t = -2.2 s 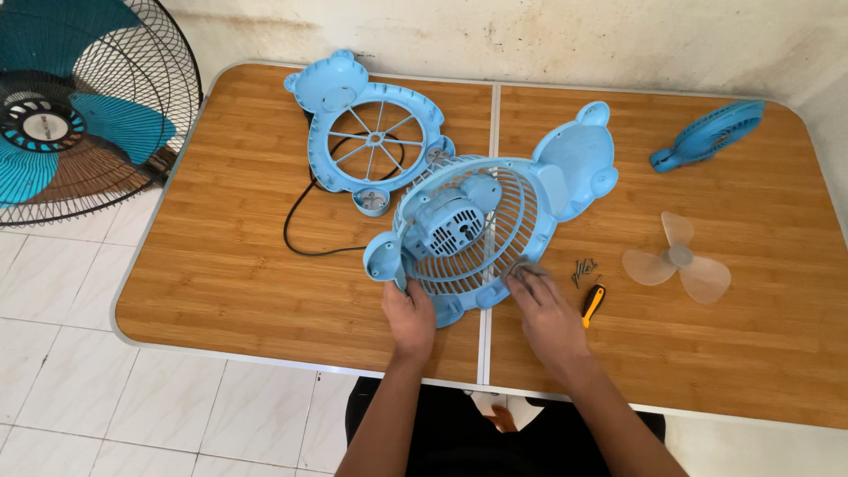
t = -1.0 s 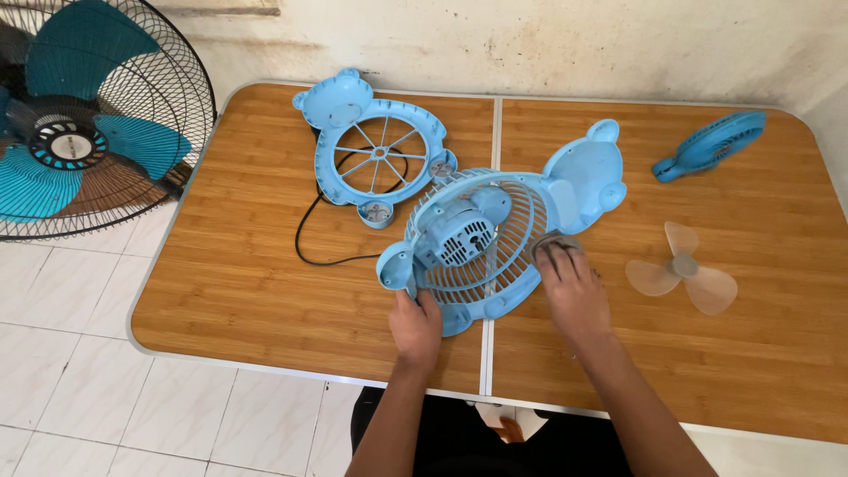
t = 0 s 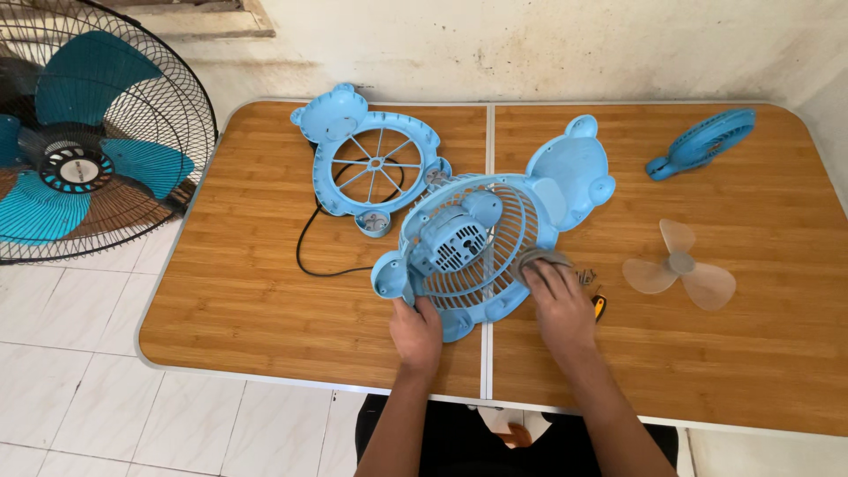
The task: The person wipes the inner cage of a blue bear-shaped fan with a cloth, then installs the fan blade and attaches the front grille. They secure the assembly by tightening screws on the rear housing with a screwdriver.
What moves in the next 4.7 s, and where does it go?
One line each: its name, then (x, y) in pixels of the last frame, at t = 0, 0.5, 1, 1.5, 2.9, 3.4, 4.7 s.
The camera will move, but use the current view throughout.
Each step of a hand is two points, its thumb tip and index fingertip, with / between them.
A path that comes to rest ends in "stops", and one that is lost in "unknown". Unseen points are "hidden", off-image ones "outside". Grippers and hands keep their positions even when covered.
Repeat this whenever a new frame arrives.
grey cloth: (537, 261) (534, 267) (518, 286) (533, 258) (499, 299) (506, 304) (521, 287)
right hand: (546, 293)/(533, 269) (544, 295)/(528, 271) (521, 319)/(509, 292) (540, 291)/(533, 257) (507, 328)/(496, 304) (510, 318)/(510, 287) (520, 318)/(518, 297)

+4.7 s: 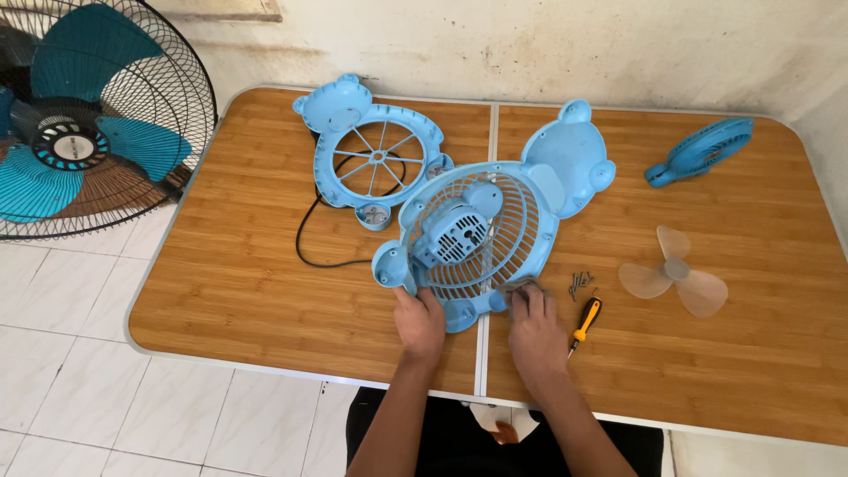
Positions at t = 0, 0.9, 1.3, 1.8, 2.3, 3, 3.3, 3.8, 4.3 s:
blue bear-shaped fan housing with cage: (480, 229) (482, 232) (484, 232) (484, 233) (477, 228) (463, 219) (465, 218) (463, 222) (474, 229)
grey cloth: (519, 286) (474, 303) (481, 304) (484, 308) (520, 300) (506, 284) (508, 283) (517, 280) (493, 300)
left hand: (423, 286)/(402, 270) (425, 286)/(405, 270) (425, 287)/(403, 270) (425, 287)/(408, 271) (425, 290)/(401, 272) (440, 289)/(402, 275) (410, 239)/(361, 214) (405, 254)/(387, 255) (415, 262)/(396, 254)
right hand: (517, 317)/(516, 296) (485, 335)/(470, 306) (488, 332)/(475, 308) (490, 338)/(478, 312) (522, 327)/(526, 296) (507, 307)/(501, 292) (509, 306)/(502, 291) (520, 297)/(513, 273) (487, 329)/(482, 304)

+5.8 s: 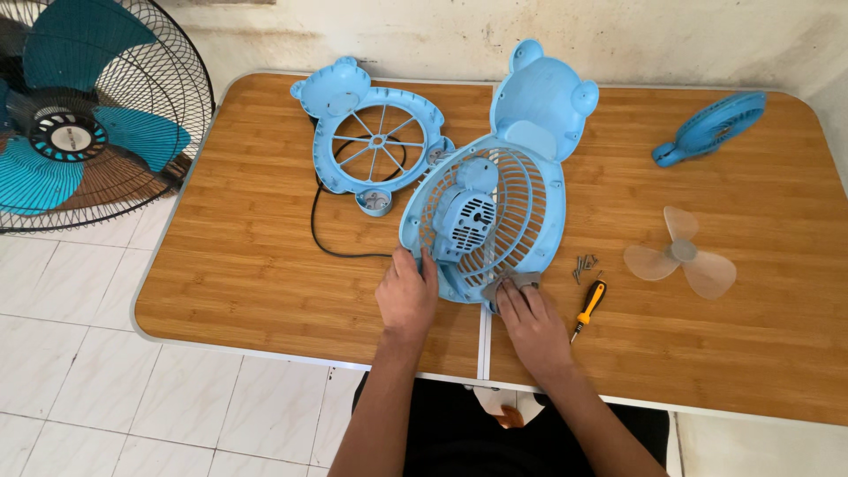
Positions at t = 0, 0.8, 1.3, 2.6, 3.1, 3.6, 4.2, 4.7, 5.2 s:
blue bear-shaped fan housing with cage: (485, 212) (492, 211) (488, 212) (486, 206) (486, 209) (488, 211) (488, 210) (462, 198) (461, 211)
grey cloth: (510, 284) (512, 289) (500, 295) (512, 281) (520, 278) (501, 294) (509, 293) (577, 255) (570, 254)
left hand: (427, 252)/(411, 257) (427, 255)/(405, 253) (424, 255)/(404, 254) (425, 254)/(409, 258) (427, 255)/(409, 258) (426, 252)/(410, 263) (428, 253)/(412, 266) (414, 259)/(398, 269) (428, 279)/(399, 276)
right hand: (507, 309)/(501, 285) (517, 309)/(512, 277) (511, 321)/(506, 274) (506, 313)/(498, 285) (524, 303)/(515, 272) (509, 310)/(507, 273) (507, 302)/(512, 277) (578, 256)/(593, 252) (553, 243)/(567, 223)

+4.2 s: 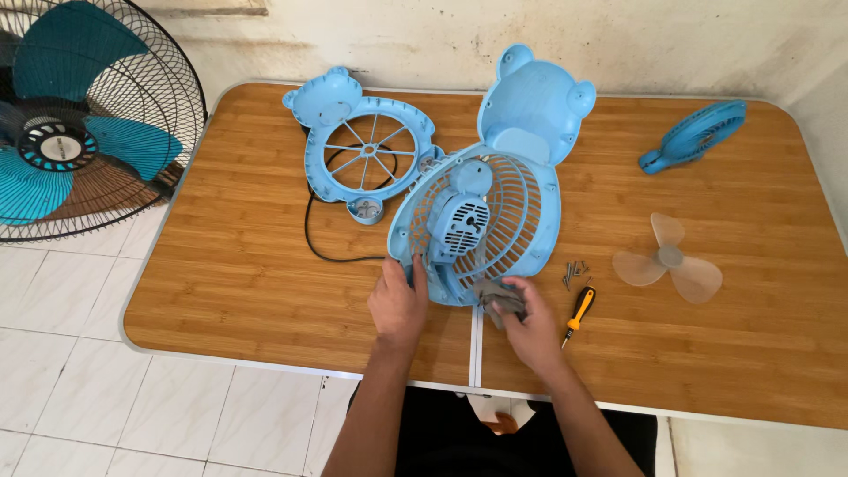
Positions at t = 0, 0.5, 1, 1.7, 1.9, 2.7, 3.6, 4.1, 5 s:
blue bear-shaped fan housing with cage: (477, 216) (452, 204) (451, 218) (463, 220) (467, 225) (456, 253) stops
grey cloth: (500, 298) (565, 260) (558, 258) (568, 263) (577, 255) (534, 209) (427, 221) (424, 239) (434, 203)
left hand: (419, 259)/(403, 271) (406, 264)/(390, 274) (419, 285)/(391, 282) (405, 272)/(381, 270) (411, 280)/(384, 274) (394, 253)/(377, 240) (392, 264)/(380, 242) stops
right hand: (497, 306)/(503, 282) (567, 261)/(581, 256) (541, 248)/(555, 229) (553, 255)/(562, 238) (561, 247)/(564, 228) (542, 232)/(544, 187) (453, 227)/(434, 227) (454, 242)/(427, 246) (447, 219)/(431, 208)

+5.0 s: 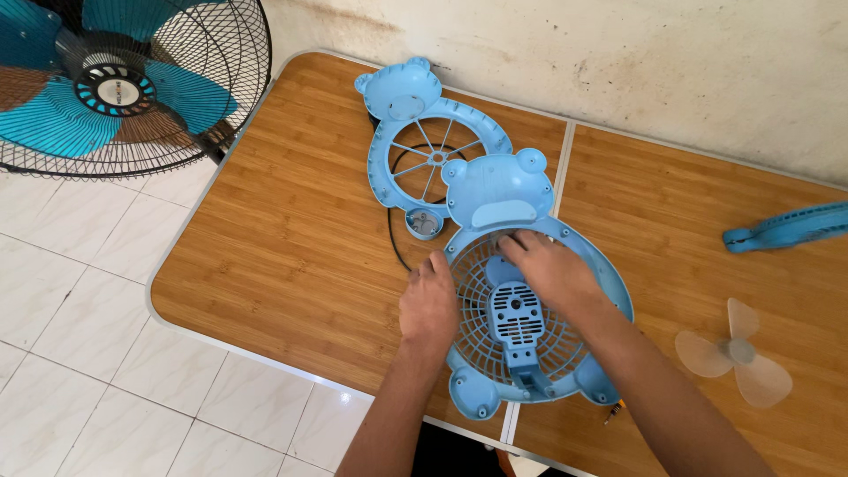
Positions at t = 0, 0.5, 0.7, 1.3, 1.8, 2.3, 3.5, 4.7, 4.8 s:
grey cloth: (509, 242) (522, 253) (532, 269) (535, 279) (483, 257) (471, 289) (474, 326) (493, 336) (493, 347)
right hand: (519, 265)/(504, 247) (534, 268)/(514, 249) (543, 289)/(530, 283) (541, 290)/(532, 287) (482, 279)/(477, 266) (478, 306)/(480, 306) (484, 352)/(482, 346) (500, 376)/(478, 350) (506, 380)/(489, 366)

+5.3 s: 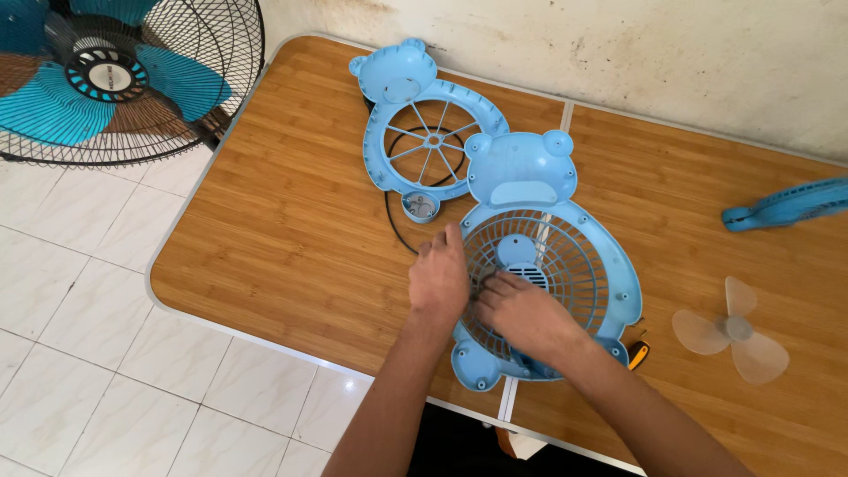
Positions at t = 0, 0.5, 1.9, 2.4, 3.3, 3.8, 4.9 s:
grey cloth: (485, 290) (529, 249) (556, 289) (540, 308) (529, 325) (515, 296) (485, 323)
right hand: (492, 318)/(479, 307) (551, 269)/(526, 244) (567, 298)/(562, 281) (552, 346)/(532, 312) (542, 358)/(526, 339) (534, 331)/(511, 304) (515, 343)/(484, 322)

